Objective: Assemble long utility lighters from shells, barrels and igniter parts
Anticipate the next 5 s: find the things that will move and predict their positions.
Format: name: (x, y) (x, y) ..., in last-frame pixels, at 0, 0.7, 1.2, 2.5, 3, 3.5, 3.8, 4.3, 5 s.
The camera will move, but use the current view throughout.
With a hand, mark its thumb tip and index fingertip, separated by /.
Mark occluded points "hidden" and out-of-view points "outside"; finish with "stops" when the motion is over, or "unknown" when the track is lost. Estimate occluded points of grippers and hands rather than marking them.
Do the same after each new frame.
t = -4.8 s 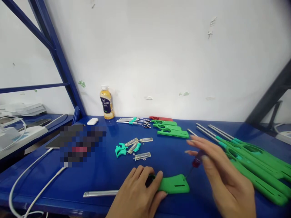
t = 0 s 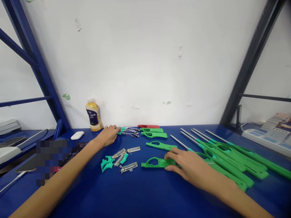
red-handled screwdriver: (200, 165) (200, 197) hidden hidden hidden hidden (199, 216) (196, 207) hidden
green lighter shell half: (161, 163) (169, 181) hidden (162, 176) stops
green lighter shell half: (162, 146) (162, 146) (162, 146) (162, 147) (165, 148) (159, 198) (162, 197) (158, 196) (158, 197)
metal barrel with teal collar and wires: (121, 130) (113, 143) (131, 193) (124, 185) (124, 187) (124, 188) (124, 190) (127, 192) (127, 194)
left hand: (120, 136)/(120, 131) (113, 147)/(116, 142) (125, 193)/(136, 186) (121, 191)/(125, 179) unknown
right hand: (167, 167)/(166, 163) (177, 186)/(171, 176) unknown

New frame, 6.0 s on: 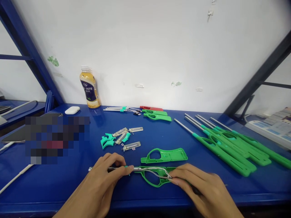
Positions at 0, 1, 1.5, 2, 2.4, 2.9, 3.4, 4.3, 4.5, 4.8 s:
red-handled screwdriver: (198, 191) (197, 190) (197, 191) (198, 185) (197, 185) (194, 186) (194, 185) (194, 186) stops
metal barrel with teal collar and wires: (127, 170) (125, 170) (125, 170) (125, 170) (125, 170) (124, 169) (123, 169) stops
teal plastic trigger: (126, 138) (126, 137) (135, 139) (146, 158) (157, 178) (160, 176) (160, 174) stops
left hand: (119, 172)/(135, 168) (121, 138)/(124, 137) (135, 141)/(136, 137) unknown
right hand: (175, 180)/(168, 178) (176, 179)/(169, 178) (175, 178)/(169, 178) (174, 173)/(172, 174) (173, 173)/(171, 174) (171, 177)/(169, 178) (171, 177)/(169, 178) (171, 176)/(168, 177) (170, 176)/(168, 177) (172, 174)/(167, 176)

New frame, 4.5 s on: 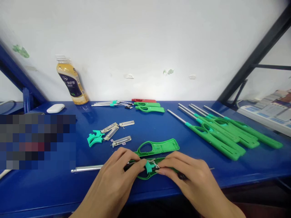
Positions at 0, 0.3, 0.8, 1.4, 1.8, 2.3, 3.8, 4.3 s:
red-handled screwdriver: (183, 176) (182, 178) (182, 178) (186, 170) (175, 164) (180, 167) (186, 167) (187, 184)
left hand: (135, 166)/(148, 162) (137, 168)/(148, 163) (140, 166)/(148, 163) (135, 168)/(148, 161) (135, 166)/(147, 162) (133, 167)/(145, 163) (137, 170)/(147, 166) (142, 172)/(151, 168)
right hand: (160, 169)/(157, 170) (161, 167)/(157, 169) (160, 166)/(156, 168) (161, 160)/(157, 160) (156, 157)/(152, 161) (160, 161)/(151, 157) (158, 158)/(155, 152) (164, 171)/(160, 173)

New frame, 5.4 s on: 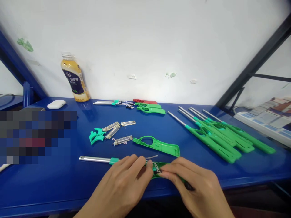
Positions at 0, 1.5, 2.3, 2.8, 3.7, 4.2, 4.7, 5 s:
red-handled screwdriver: (189, 186) (192, 191) hidden hidden hidden hidden hidden (200, 178)
teal plastic trigger: (154, 170) hidden (150, 173) (150, 173) (149, 172) (148, 170) stops
left hand: (145, 172)/(153, 164) (147, 173)/(154, 165) (137, 173)/(151, 168) (139, 172)/(153, 169) (136, 170)/(149, 168) stops
right hand: (165, 171)/(160, 173) (166, 171)/(161, 174) (167, 181)/(157, 179) (168, 178)/(157, 175) (165, 178)/(156, 172) (163, 173)/(154, 172) (164, 173)/(154, 173) (163, 172)/(157, 176)

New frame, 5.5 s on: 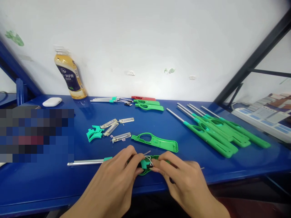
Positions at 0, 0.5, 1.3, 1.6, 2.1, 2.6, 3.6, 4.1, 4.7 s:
red-handled screwdriver: (191, 172) (197, 172) (181, 175) (180, 174) (179, 173) (181, 172) (181, 175) stops
metal barrel with teal collar and wires: (108, 160) (108, 160) (108, 160) (108, 161) (106, 167) (108, 164) (99, 169) (102, 168) (107, 167)
left hand: (135, 165)/(146, 162) (129, 167)/(147, 161) (130, 172)/(147, 160) (139, 166)/(144, 167) (147, 165)/(147, 170) (118, 166)/(129, 159) (134, 161)/(142, 162) (125, 162)/(139, 167) (134, 168)/(144, 163)
right hand: (159, 166)/(151, 166) (157, 174)/(151, 164) (159, 167)/(151, 156) (159, 167)/(151, 157) (159, 166)/(152, 158) (160, 166)/(153, 156) (161, 167)/(149, 159) stops

